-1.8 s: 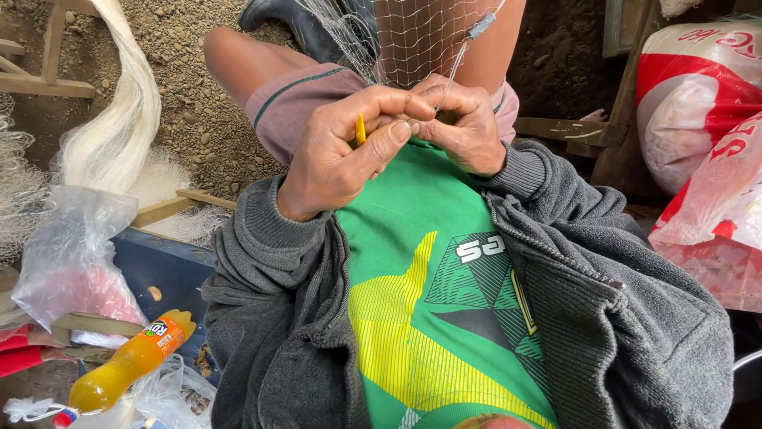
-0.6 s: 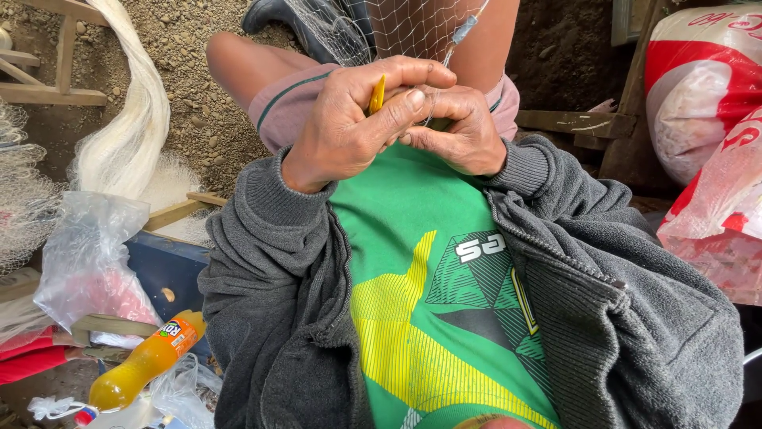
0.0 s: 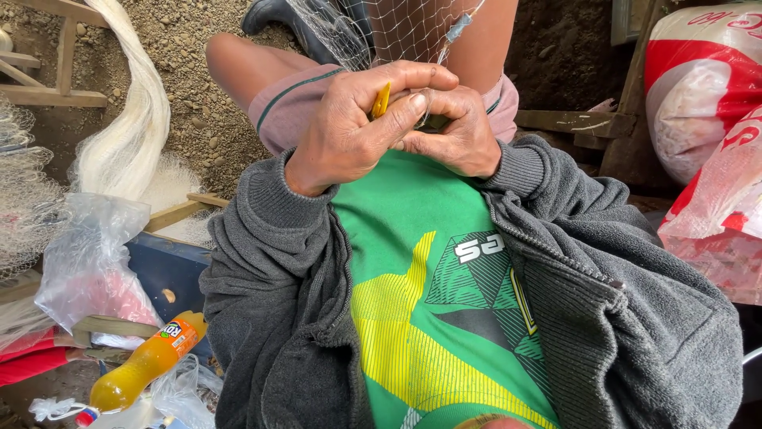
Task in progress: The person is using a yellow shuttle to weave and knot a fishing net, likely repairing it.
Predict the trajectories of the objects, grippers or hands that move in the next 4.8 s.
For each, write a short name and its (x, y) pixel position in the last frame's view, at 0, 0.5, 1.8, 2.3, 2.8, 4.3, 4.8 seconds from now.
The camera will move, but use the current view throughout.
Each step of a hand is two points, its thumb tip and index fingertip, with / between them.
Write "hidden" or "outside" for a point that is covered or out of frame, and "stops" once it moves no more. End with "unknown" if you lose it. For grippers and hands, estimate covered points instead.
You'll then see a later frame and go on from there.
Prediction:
yellow netting shuttle: (381, 100) (439, 150) (349, 104) (338, 105) (372, 97) (615, 195) (396, 152)
fishing net with weighted line: (411, 29) (408, 35) (429, 23) (436, 11) outside (419, 7) (426, 2)
left hand: (423, 100)/(448, 81) (458, 140)/(490, 119) (345, 106)/(352, 63) (387, 72)/(387, 88) (439, 137)/(424, 42) (600, 213)/(629, 195) (395, 152)/(414, 127)
right hand: (389, 140)/(388, 118) (402, 125)/(404, 116) (445, 82)/(433, 86) (466, 83)/(450, 87) (458, 80)/(447, 86) (435, 105)/(425, 78) (486, 31)/(443, 54)

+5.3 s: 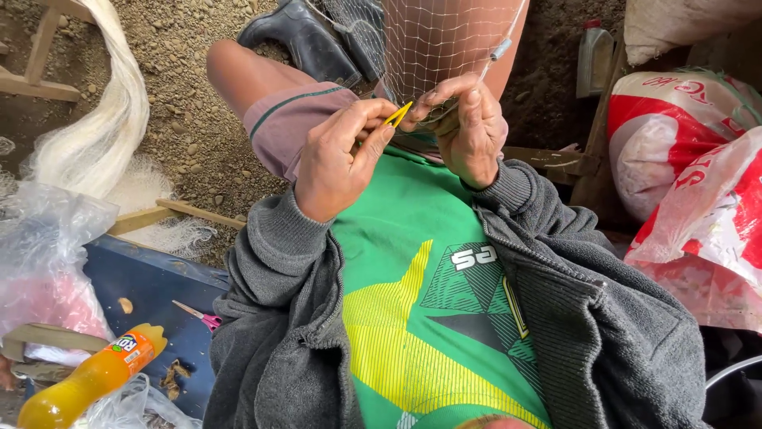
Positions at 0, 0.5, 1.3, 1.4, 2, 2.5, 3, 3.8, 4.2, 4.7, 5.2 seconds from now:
yellow netting shuttle: (394, 118) (394, 120) (389, 158) (358, 169) (347, 191) (354, 222) (326, 216) (340, 246) (361, 254) (373, 254) (374, 248)
fishing net with weighted line: (438, 43) (433, 45) (434, 45) (432, 46) (433, 50) (431, 56) (429, 60) stops
left hand: (392, 127)/(393, 112) (384, 120)/(393, 112) (397, 182)/(405, 179) (344, 208)/(353, 200) (376, 184)/(376, 157) (386, 214)/(398, 204) (368, 204)/(383, 195) (383, 230)/(397, 224) (395, 236)/(407, 229) (381, 230)/(414, 233) (405, 232)/(417, 220)
right hand: (470, 93)/(434, 99) (465, 92)/(430, 99) (439, 105)/(421, 103) (432, 112)/(422, 103) (425, 117)/(413, 107) (429, 118)/(418, 123) (420, 135)/(413, 128) (408, 146)/(412, 141) (424, 138)/(407, 135) (411, 127)/(414, 137) (427, 117)/(413, 131)

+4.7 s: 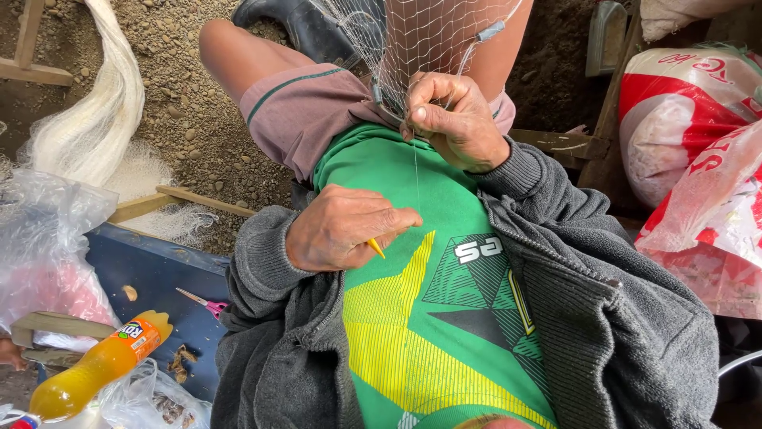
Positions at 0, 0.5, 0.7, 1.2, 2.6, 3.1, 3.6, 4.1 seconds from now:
yellow netting shuttle: (374, 244) (375, 238) (378, 237) (405, 198) (397, 111) (404, 144) (350, 166) (375, 205)
fishing net with weighted line: (426, 38) (426, 38) (426, 37) (439, 27) (439, 23) (434, 29) stops
left hand: (382, 219)/(416, 222) (407, 222)/(419, 209) (409, 223)/(424, 209) (460, 207)/(463, 182) (433, 136)/(419, 75) (410, 164)/(418, 149) (373, 162)/(366, 127) (383, 197)/(403, 188)
right hand: (412, 111)/(416, 121) (430, 100)/(415, 115) (424, 122)/(422, 112) (423, 113)/(434, 99) (439, 87)/(434, 95) (425, 96)/(419, 106) (425, 110)/(417, 101) (423, 111)/(417, 104)

